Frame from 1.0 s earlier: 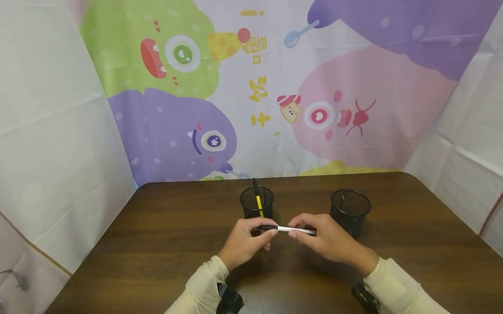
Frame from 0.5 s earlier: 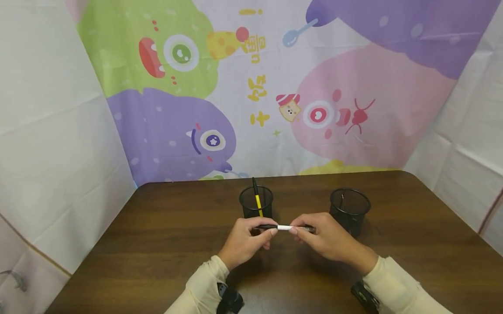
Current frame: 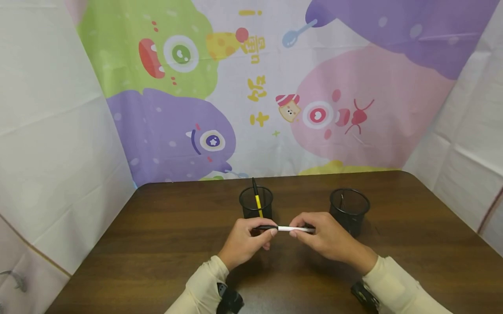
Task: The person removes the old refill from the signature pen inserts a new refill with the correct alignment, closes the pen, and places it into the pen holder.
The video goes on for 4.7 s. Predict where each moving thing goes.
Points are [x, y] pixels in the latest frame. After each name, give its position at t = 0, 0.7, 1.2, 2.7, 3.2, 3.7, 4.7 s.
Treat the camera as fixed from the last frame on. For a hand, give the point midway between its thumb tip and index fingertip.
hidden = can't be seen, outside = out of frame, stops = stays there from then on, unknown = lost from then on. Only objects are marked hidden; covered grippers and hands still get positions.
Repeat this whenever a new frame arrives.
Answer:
black pen grip section: [265, 228] [264, 227] [261, 225] [255, 222] stops
white pen barrel: [297, 229] [298, 228] [300, 227] [302, 225] [304, 223] [307, 220] [308, 224]
thin pen refill: hidden hidden [278, 226] [273, 223] stops
left hand: [274, 226] [271, 225] [270, 224] [264, 221] stops
right hand: [286, 229] [286, 227] [288, 227] [291, 224] [292, 222] [295, 220] [297, 222]

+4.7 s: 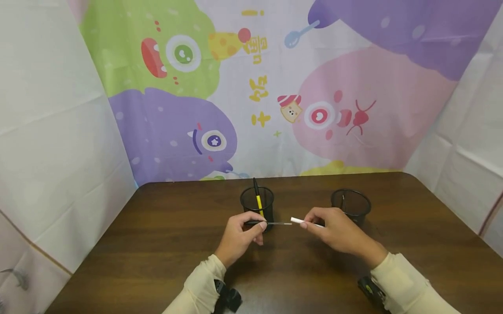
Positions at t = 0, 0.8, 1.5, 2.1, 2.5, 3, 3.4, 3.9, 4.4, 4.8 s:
white pen barrel: [309, 224] [307, 239] [307, 245] [304, 253] [303, 256] [311, 256] stops
right hand: [298, 223] [302, 238] [302, 243] [299, 253] [298, 251] [294, 243] [293, 240] [291, 230] [286, 227] [286, 227]

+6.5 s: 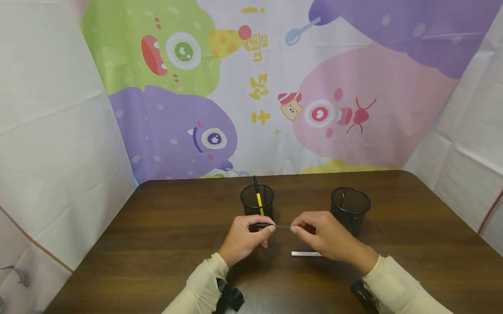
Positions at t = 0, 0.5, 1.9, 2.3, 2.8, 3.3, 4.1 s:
right hand: [287, 227] [290, 225] [288, 227] [289, 226] [290, 224] [292, 223] [296, 221]

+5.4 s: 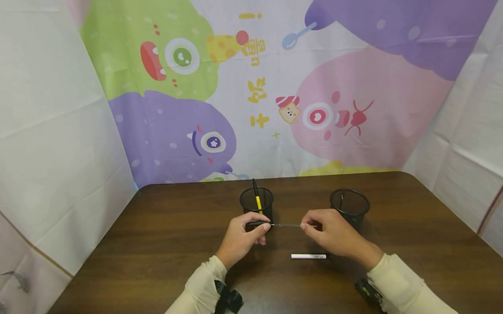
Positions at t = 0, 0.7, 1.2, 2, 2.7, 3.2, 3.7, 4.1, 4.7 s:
thin pen refill: [292, 225] [295, 236] [299, 240] [299, 243] [299, 247] stops
right hand: [297, 225] [296, 233] [298, 236] [301, 238] [304, 244] [304, 243] [302, 234] [303, 229] [313, 208]

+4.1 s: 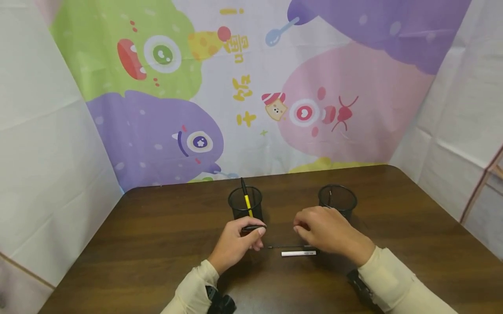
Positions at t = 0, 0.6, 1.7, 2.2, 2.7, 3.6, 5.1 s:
right hand: [292, 227] [302, 205] [320, 191] [322, 195] [328, 197] stops

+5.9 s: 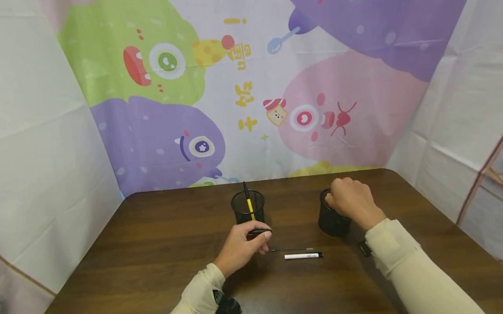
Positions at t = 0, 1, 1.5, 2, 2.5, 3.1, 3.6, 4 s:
thin pen refill: hidden [331, 192] [333, 187] [331, 185] [323, 187] [313, 193] [308, 197] [308, 199]
right hand: [328, 196] [330, 188] [329, 182] [327, 180] [322, 181] [310, 187] [304, 190] [305, 192]

